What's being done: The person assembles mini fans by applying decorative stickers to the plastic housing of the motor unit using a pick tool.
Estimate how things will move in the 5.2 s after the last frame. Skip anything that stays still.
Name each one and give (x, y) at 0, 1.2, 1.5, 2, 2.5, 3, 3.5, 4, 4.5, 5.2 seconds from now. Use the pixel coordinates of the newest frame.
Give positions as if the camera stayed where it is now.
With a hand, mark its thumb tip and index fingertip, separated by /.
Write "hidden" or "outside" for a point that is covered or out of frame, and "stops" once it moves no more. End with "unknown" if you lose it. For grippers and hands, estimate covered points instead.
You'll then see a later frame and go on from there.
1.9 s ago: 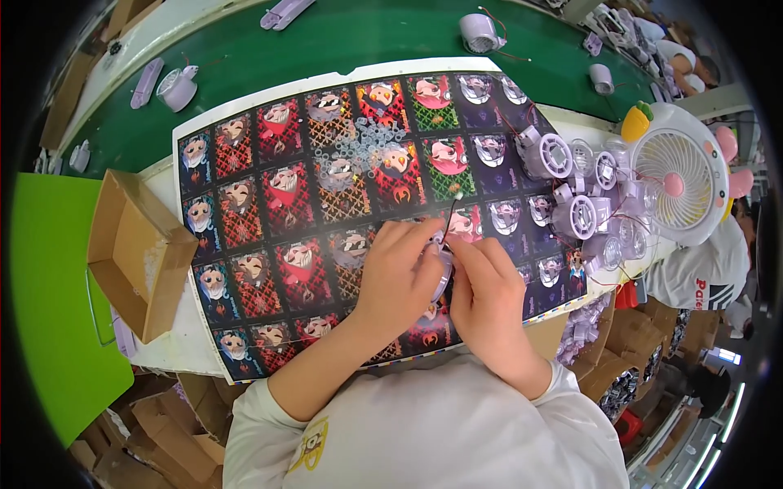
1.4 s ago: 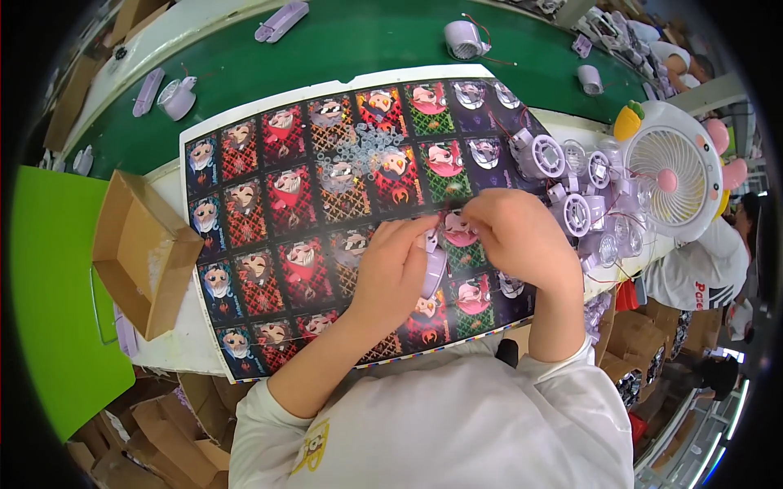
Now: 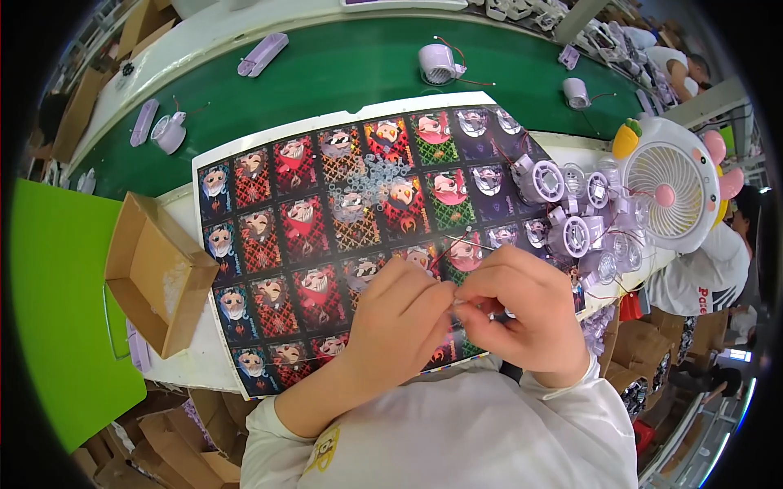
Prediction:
lilac fan motor housing with wires: hidden (429, 290) (431, 289) (433, 288) (433, 290) (434, 292) (434, 295) (274, 109) (250, 93) (250, 93)
lilac fan motor housing with wires: (438, 64) (438, 64) (438, 64) (438, 64) (438, 64) (438, 64) (438, 64) (438, 64) (348, 63) (428, 273)
thin metal pick tool: (475, 244) (469, 246) (468, 246) (454, 264) (445, 276) (443, 275) (441, 256) (459, 211) (473, 174) (473, 174)
left hand: (445, 306)/(452, 291) (425, 278)/(440, 250) (425, 276)/(442, 250) (426, 278)/(435, 249) (419, 276)/(436, 248) (424, 280)/(431, 250) (418, 274)/(429, 251) (268, 103)/(267, 92) (359, 64)/(349, 53) (422, 243)/(411, 242)
right hand: (463, 313)/(465, 299) (464, 255)/(459, 243) (474, 255)/(477, 251) (475, 284)/(466, 257) (458, 297)/(447, 276) (451, 297)/(444, 274) (474, 267)/(450, 254) (440, 193)/(437, 182) (424, 195)/(424, 187) (441, 274)/(436, 264)

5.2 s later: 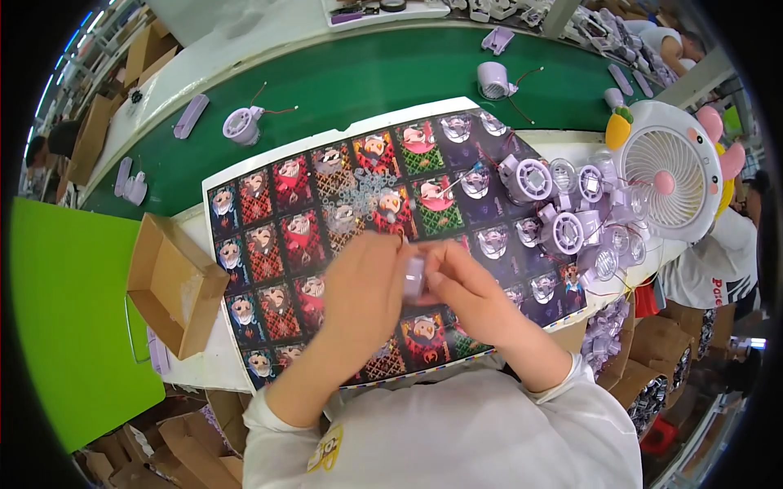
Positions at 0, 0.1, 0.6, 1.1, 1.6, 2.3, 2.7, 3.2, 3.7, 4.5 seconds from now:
lilac fan motor housing with wires: (412, 276) (417, 297) (424, 290) (430, 283) (436, 277) (437, 279) (428, 277) stops
thin metal pick tool: (458, 182) (458, 182) (458, 182) (458, 182) (458, 182) (458, 182) (460, 181) (433, 266) (429, 252) (461, 233)
left hand: (403, 248)/(395, 248) (409, 276)/(402, 270) (447, 287)/(448, 270) (442, 292)/(450, 263) (432, 266)/(437, 245) (436, 273)/(447, 247) (422, 265)/(432, 238) (420, 266)/(429, 236) (419, 258)/(426, 233) (405, 262)/(417, 235)
right hand: (429, 277)/(424, 268) (431, 296)/(428, 287) (470, 292)/(466, 282) (462, 291)/(465, 282) (486, 234)/(472, 236) (466, 228)/(454, 221) (467, 199)/(465, 195) (443, 271)/(439, 263) (444, 258)/(437, 247) (427, 295)/(433, 258)

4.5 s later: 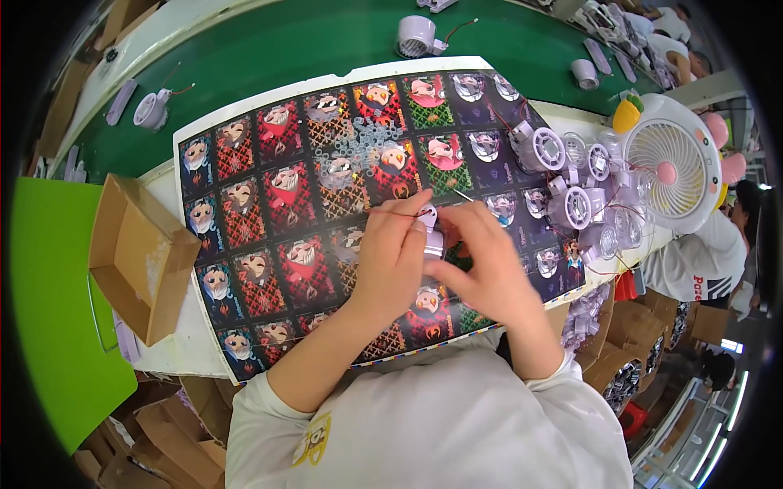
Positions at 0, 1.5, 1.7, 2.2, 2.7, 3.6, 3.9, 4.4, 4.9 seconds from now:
lilac fan motor housing with wires: (429, 238) (403, 237) (407, 240) (417, 248) (424, 243) (421, 248) (425, 246) (431, 252) (400, 15)
thin metal pick tool: (469, 199) (469, 199) (469, 199) (469, 199) (465, 197) (430, 233) (436, 222) (448, 215) (485, 159)
left hand: (408, 225)/(422, 196) (436, 273)/(450, 250) (421, 241)/(427, 222) (414, 236)/(426, 205) (411, 233)/(432, 202) (414, 235)/(425, 203) (411, 229)/(423, 199) (407, 225)/(418, 206) (401, 34)/(400, 27)
right hand: (432, 263)/(440, 222) (472, 262)/(471, 253) (473, 235)/(471, 231) (434, 235)/(425, 222) (474, 199)/(477, 191) (436, 250)/(432, 235) (439, 242)/(438, 229) (464, 209)/(459, 205) (481, 191)/(481, 171)

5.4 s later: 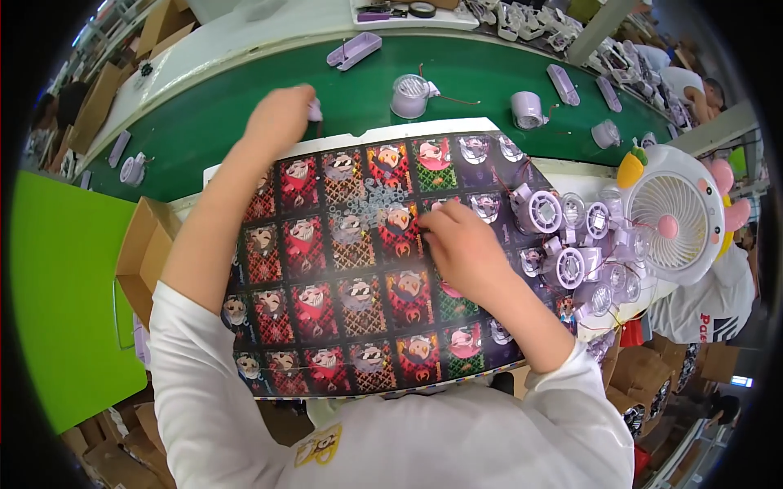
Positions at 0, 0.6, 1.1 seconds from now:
lilac fan motor housing with wires: (303, 111) (361, 329) hidden
left hand: (302, 105)/(308, 99) (369, 330)/(385, 284) (424, 326)/(431, 307)
right hand: (438, 237)/(431, 222) (390, 233)/(386, 226) (443, 283)/(449, 272)

